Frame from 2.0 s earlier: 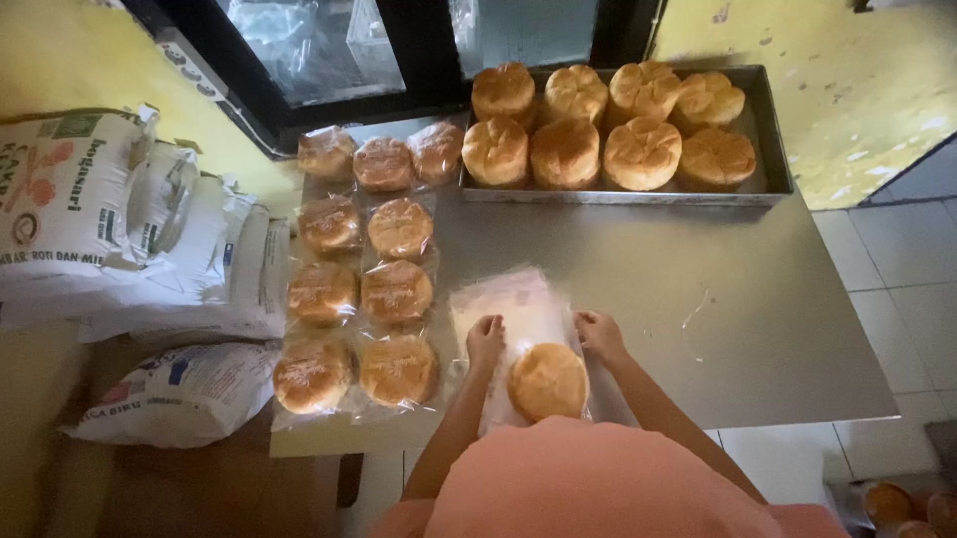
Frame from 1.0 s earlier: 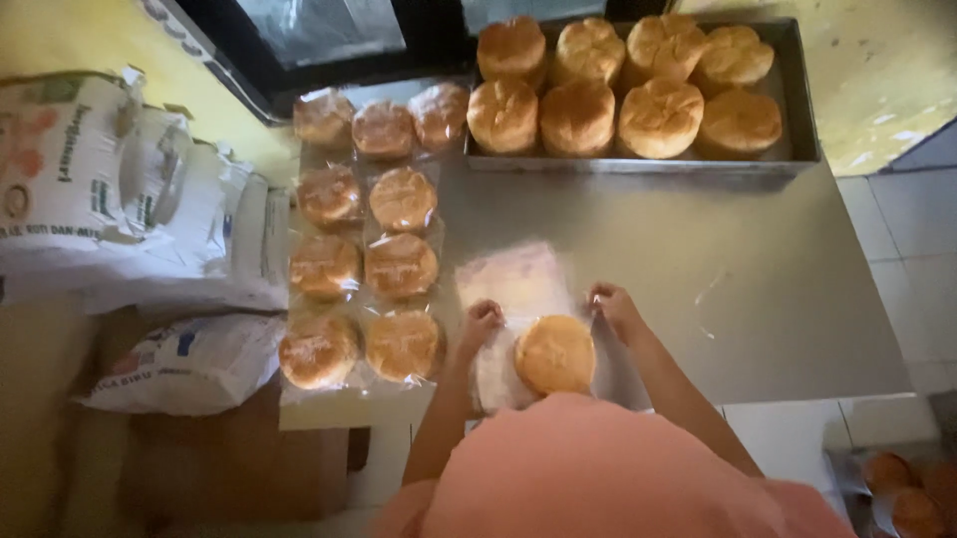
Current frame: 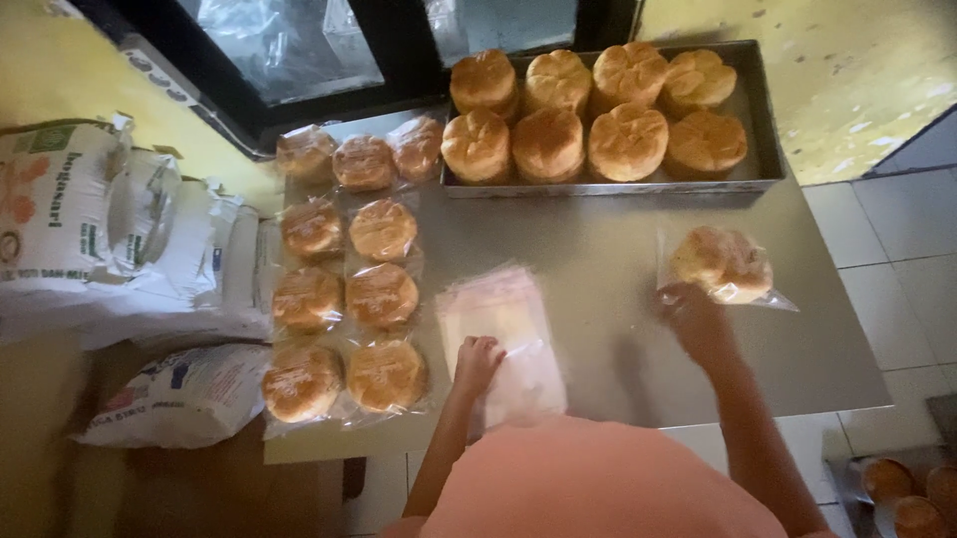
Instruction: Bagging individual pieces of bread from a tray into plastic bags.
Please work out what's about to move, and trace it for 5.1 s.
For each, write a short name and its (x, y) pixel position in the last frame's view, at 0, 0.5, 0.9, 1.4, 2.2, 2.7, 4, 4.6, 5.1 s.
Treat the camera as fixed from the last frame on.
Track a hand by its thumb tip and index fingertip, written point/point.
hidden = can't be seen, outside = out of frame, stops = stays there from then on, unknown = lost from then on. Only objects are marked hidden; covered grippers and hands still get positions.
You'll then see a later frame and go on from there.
round bread in clear bag: (721, 265) (743, 287) stops
clear plastic bag: (501, 347) (540, 378) (611, 302) (625, 322) (635, 350) (630, 346) (488, 271) (543, 336) (537, 322)
round golden bread: (706, 143) (706, 143) (706, 143) (706, 143) (706, 143) (706, 143) (690, 150) (688, 152) (760, 150)
left hand: (503, 351)/(495, 342) (531, 359)/(532, 357) (609, 346)/(579, 290) (638, 340)/(624, 297) (619, 327)/(618, 325) (597, 323)/(594, 324) (416, 264)/(426, 261) (530, 360)/(541, 363) (539, 279)/(504, 252)
right hand: (663, 308)/(662, 297) (586, 375)/(583, 340) (633, 300)/(630, 300) (634, 296)/(609, 317) (619, 327)/(618, 317) (649, 299)/(644, 301) (723, 128)/(719, 148) (721, 120)/(693, 128) (800, 132)/(760, 120)

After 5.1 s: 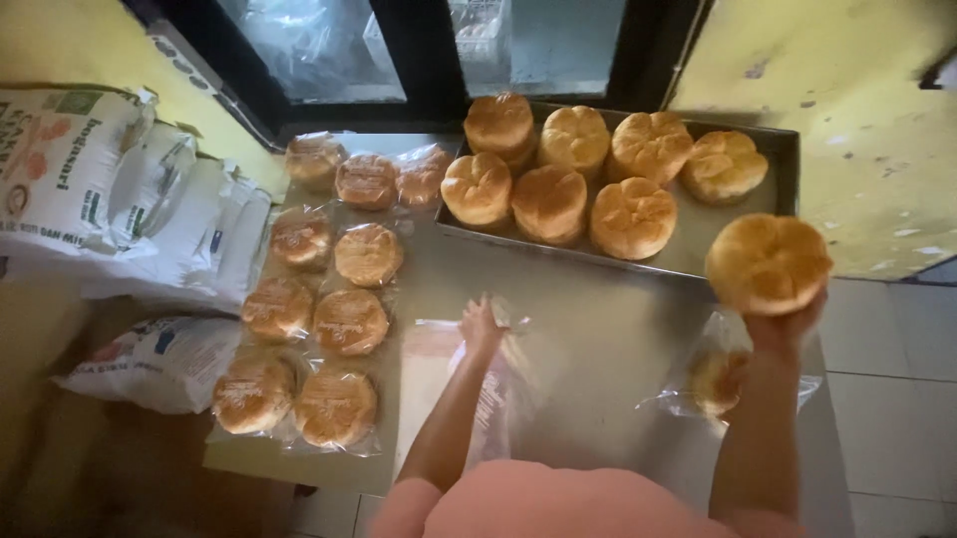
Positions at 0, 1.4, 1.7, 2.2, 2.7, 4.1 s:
clear plastic bag: (496, 374) (489, 425) (529, 439) (563, 499) (548, 416) (566, 452)
round golden bread: (767, 265) (742, 431) (768, 477) (795, 482) (771, 413) (658, 419)
left hand: (510, 330)/(483, 293) (509, 376)/(507, 369) (518, 458)/(522, 428) (522, 485)/(521, 506) (500, 400)/(503, 391) (532, 416)/(550, 409)
right hand: (814, 260)/(777, 230) (797, 431)/(741, 361) (842, 460)/(820, 376) (902, 484)/(853, 383) (862, 404)/(789, 325) (741, 350)/(682, 324)

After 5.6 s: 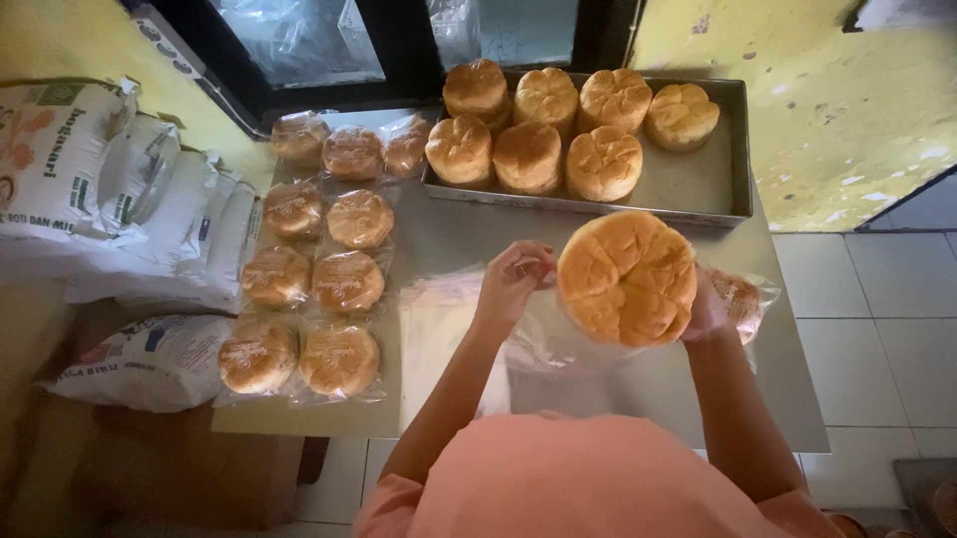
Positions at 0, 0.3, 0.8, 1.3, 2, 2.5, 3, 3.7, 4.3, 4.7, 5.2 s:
clear plastic bag: (561, 329) (562, 330) (564, 325) (570, 312) (563, 293) (569, 296) (568, 233) (654, 174) (629, 188) (630, 187) (626, 199)
round golden bread: (627, 279) (623, 291) (621, 297) (625, 308) (624, 312) (621, 321) (592, 314) (653, 249) (662, 250) (657, 252) (653, 249)
left hand: (547, 265)/(548, 256) (552, 249)/(553, 248) (570, 247)/(573, 241) (597, 241)/(596, 235) (626, 250)/(627, 241) (639, 259)/(640, 249) (669, 294)/(675, 287) (610, 286)/(606, 246) (614, 273)/(608, 244) (620, 266)/(617, 245) (602, 255)/(606, 243)
right hand: (679, 252)/(643, 244) (679, 275)/(646, 271) (675, 283)/(643, 279) (672, 288)/(661, 285) (658, 292)/(638, 274) (644, 300)/(624, 288) (640, 310)/(631, 305) (660, 271)/(673, 234) (714, 258)/(669, 226) (706, 267)/(668, 234) (703, 260)/(667, 229)

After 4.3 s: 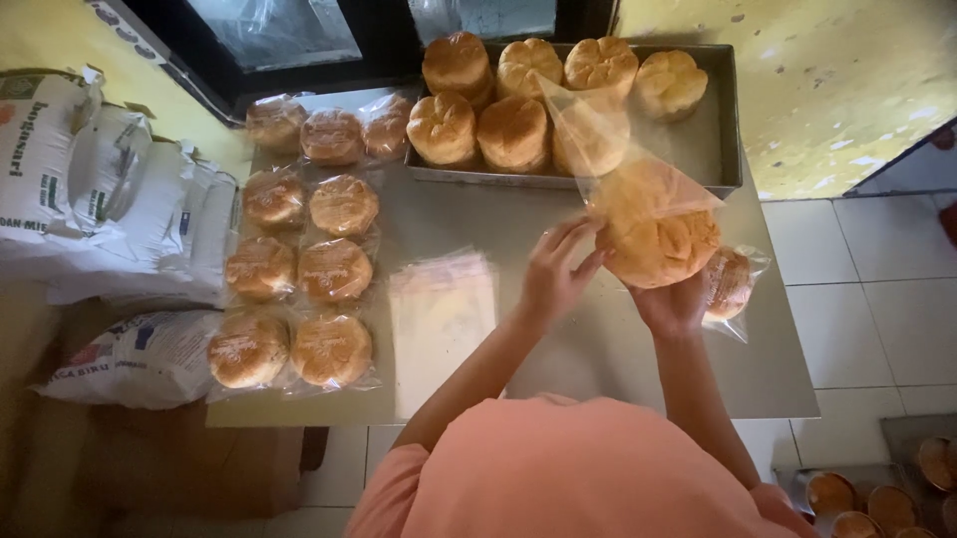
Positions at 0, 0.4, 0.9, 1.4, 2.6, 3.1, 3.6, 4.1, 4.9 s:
clear plastic bag: (621, 161) (621, 161) (617, 173) (623, 184) (557, 206) (564, 211) (548, 221) (551, 281) (470, 272)
round golden bread: (655, 224) (650, 226) (646, 224) (648, 221) (555, 206) (561, 211) (541, 238) (523, 316) (464, 292)
left hand: (607, 251)/(599, 222) (612, 244)/(609, 222) (594, 233)/(597, 220) (602, 255)/(605, 248) (520, 251)/(495, 188) (490, 229)/(502, 194) (470, 209)/(485, 193) (472, 248)/(487, 230) (452, 229)/(462, 228)
right hand: (708, 231)/(661, 199) (700, 240)/(661, 207) (697, 233)/(660, 202) (703, 231)/(671, 200) (627, 163)/(620, 131) (637, 182)/(626, 183) (625, 184)/(628, 199) (673, 215)/(673, 220) (463, 222)/(451, 214)

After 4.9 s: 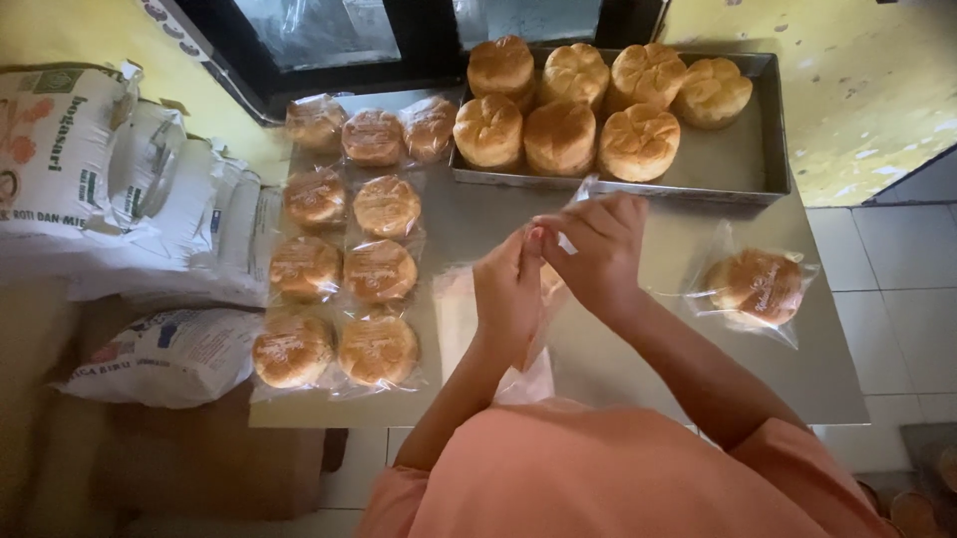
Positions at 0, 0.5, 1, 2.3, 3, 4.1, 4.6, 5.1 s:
clear plastic bag: (553, 276) (527, 274) (512, 284) (505, 311) (511, 302) (509, 283) (509, 286) (494, 296)
round golden bread: (547, 296) (522, 289) (507, 303) (504, 317) (510, 310) (504, 294) (504, 297) (490, 303)
left hand: (538, 232)/(542, 232) (518, 235)/(526, 251) (500, 248)/(514, 246) (503, 268)/(523, 275) (514, 270)/(528, 277) (491, 265)/(510, 257) (472, 266)/(502, 257) (479, 281)/(494, 272)
right hand: (546, 226)/(541, 218) (519, 239)/(520, 232) (741, 201)/(739, 198) (501, 271)/(514, 275) (516, 277)/(520, 264) (854, 462)/(846, 457) (746, 343)/(745, 339) (522, 291)/(509, 270)

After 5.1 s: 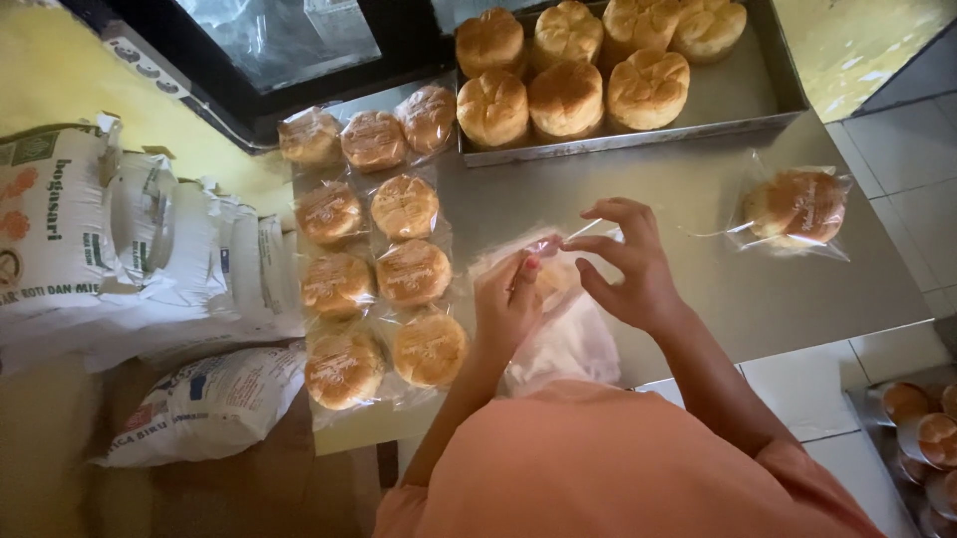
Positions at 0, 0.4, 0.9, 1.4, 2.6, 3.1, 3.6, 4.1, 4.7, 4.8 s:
clear plastic bag: (553, 273) (543, 272) (534, 285) (556, 344) (560, 341) (555, 341) (547, 344) (578, 334) (723, 330) (725, 331)
round golden bread: (550, 281) (543, 278) (535, 293) (556, 351) (560, 347) (555, 344) (547, 347) (575, 334) (725, 327) (727, 329)
left hand: (534, 262)/(543, 251) (513, 265)/(521, 253) (486, 258)/(514, 244) (503, 277)/(512, 276) (515, 297)/(518, 296) (488, 295)/(496, 296) (498, 310)/(504, 309) (497, 320)/(500, 312) stops
right hand: (583, 262)/(570, 242) (574, 257)/(578, 245) (630, 277)/(605, 214) (587, 292)/(581, 301) (597, 297)/(594, 294) (608, 301)/(600, 303) (590, 295)/(585, 301) (620, 309)/(613, 307) (642, 346)/(641, 336) (648, 331)/(652, 318)

